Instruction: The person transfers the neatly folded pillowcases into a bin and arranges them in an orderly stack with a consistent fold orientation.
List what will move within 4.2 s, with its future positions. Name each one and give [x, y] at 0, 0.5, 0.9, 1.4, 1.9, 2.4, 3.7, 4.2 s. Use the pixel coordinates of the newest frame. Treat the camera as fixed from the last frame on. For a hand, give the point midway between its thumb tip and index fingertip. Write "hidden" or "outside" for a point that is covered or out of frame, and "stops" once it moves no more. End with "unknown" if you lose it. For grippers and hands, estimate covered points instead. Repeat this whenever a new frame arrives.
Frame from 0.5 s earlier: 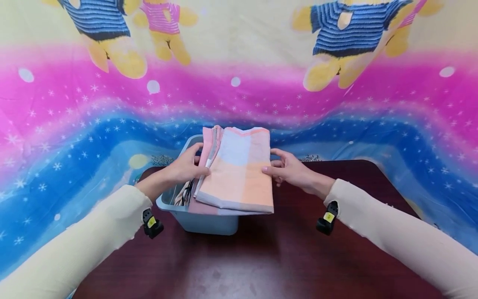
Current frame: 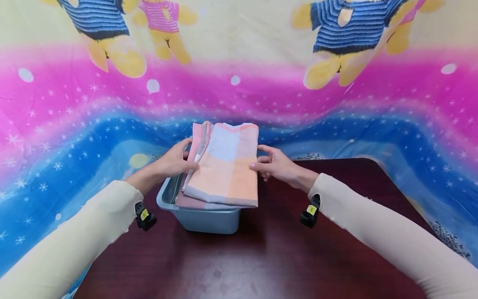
stack of folded pastel plaid pillowcases: [222, 165] [215, 162] [213, 162] [209, 163] [210, 169] [210, 171] [212, 174] hidden
left hand: [200, 151] [194, 149] [192, 147] [189, 148] [193, 156] [194, 162] [194, 169] unknown
right hand: [255, 154] [248, 151] [244, 152] [239, 153] [237, 161] [235, 166] [236, 174] unknown

